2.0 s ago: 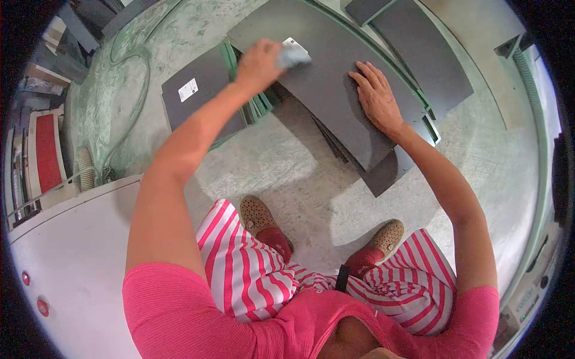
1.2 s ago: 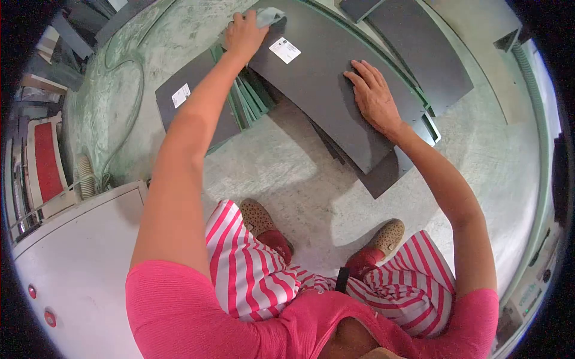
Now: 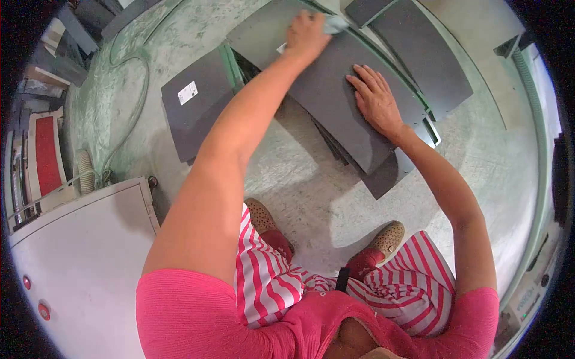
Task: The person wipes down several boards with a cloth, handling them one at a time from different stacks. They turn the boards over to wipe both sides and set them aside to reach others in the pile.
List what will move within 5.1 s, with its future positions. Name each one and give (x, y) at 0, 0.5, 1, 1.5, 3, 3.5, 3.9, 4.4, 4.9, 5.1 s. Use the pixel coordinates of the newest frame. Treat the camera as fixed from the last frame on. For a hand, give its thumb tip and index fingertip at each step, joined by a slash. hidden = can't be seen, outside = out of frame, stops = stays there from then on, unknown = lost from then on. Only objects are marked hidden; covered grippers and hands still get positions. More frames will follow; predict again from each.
light blue-grey cloth: (332, 24) (338, 74) (368, 106) (361, 90) (339, 96) (317, 70) (341, 114) (333, 68) (318, 88) (343, 119)
left hand: (328, 36)/(319, 19) (328, 41)/(327, 42) (305, 48)/(294, 29) (304, 47)/(293, 28) unknown
right hand: (358, 93)/(352, 76) (328, 76)/(331, 42) (363, 109)/(367, 81) (359, 85)/(364, 59) (335, 90)/(338, 74) (312, 64)/(314, 49) (330, 118)/(328, 100) (325, 65)/(328, 48) (302, 88)/(298, 69) (334, 129)/(324, 109)

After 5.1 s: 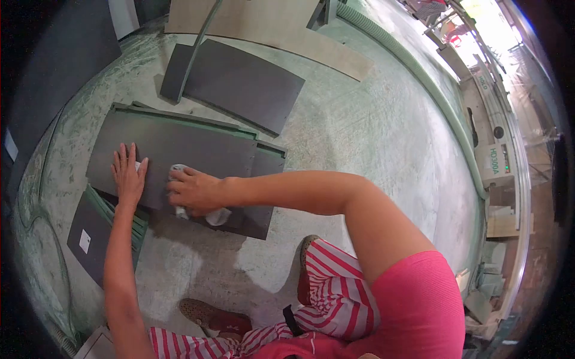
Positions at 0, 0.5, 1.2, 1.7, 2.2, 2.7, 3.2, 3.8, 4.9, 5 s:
light blue-grey cloth: (193, 197) (177, 174) (192, 168) (195, 198) (170, 167) (193, 190) (158, 159) (155, 155) (171, 179) (163, 183)
left hand: (144, 160)/(132, 144) (143, 161)/(132, 145) (143, 162)/(131, 146) (142, 162)/(133, 147) (147, 164)/(134, 146) (201, 200)/(196, 162) (146, 173)/(146, 147) (145, 163)/(140, 143) (162, 190)/(160, 165) (157, 198)/(153, 173)
right hand: (192, 209)/(174, 200) (170, 182)/(156, 165) (193, 181)/(175, 166) (200, 211)/(177, 199) (170, 175)/(152, 152) (187, 187)/(167, 164) (197, 179)/(182, 160) (199, 185)/(185, 168) (198, 187)/(189, 168) (194, 186)/(187, 173)

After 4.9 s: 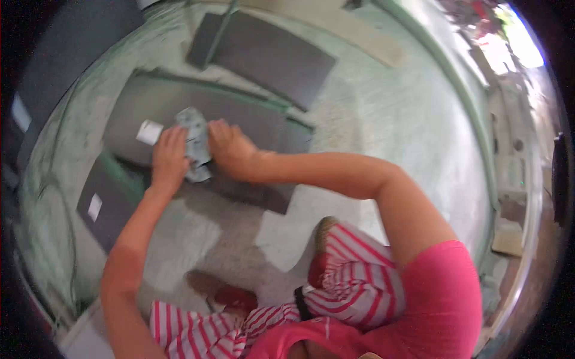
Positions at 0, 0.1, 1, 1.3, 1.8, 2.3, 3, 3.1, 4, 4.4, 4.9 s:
light blue-grey cloth: (194, 144) (185, 148) (151, 150) (149, 110) (212, 123) (197, 149) (181, 148) (212, 175) (103, 191) (113, 228) (113, 210)
left hand: (183, 156)/(184, 128) (176, 164)/(175, 136) (145, 158)/(140, 142) (144, 117)/(138, 104) (201, 133)/(207, 113) (185, 159)/(190, 137) (176, 160)/(174, 141) (201, 176)/(204, 160) (100, 198)/(95, 180) (112, 238)/(105, 221) (113, 222)/(104, 206)
right hand: (222, 154)/(215, 134) (219, 153)/(212, 138) (223, 154)/(206, 137) (221, 154)/(204, 137) (225, 187)/(208, 169) (231, 225)/(215, 209) (204, 179)/(193, 164) (198, 163)/(190, 146) (195, 143)/(180, 127) stops

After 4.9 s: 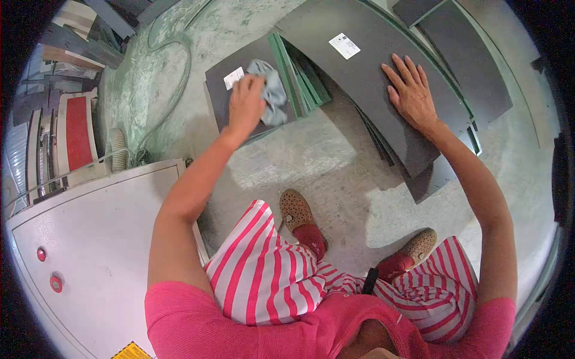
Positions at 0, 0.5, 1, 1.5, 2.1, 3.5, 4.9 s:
light blue-grey cloth: (268, 91) (228, 88) (238, 121) (275, 94) (278, 81) (478, 59) (504, 102)
left hand: (258, 100)/(261, 81) (222, 96)/(215, 81) (227, 124)/(229, 104) (260, 96)/(268, 74) (271, 80)/(266, 63) unknown

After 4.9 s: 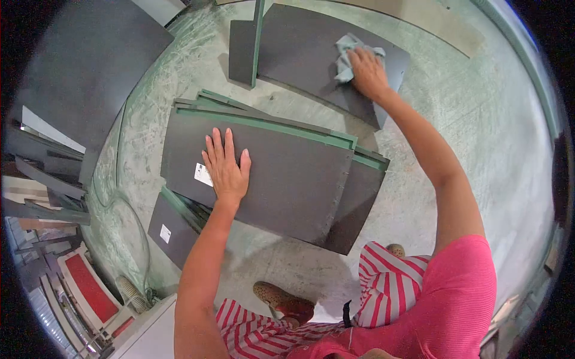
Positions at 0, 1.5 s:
light blue-grey cloth: (357, 59) (284, 55)
right hand: (354, 64)/(352, 53) (283, 64)/(268, 52)

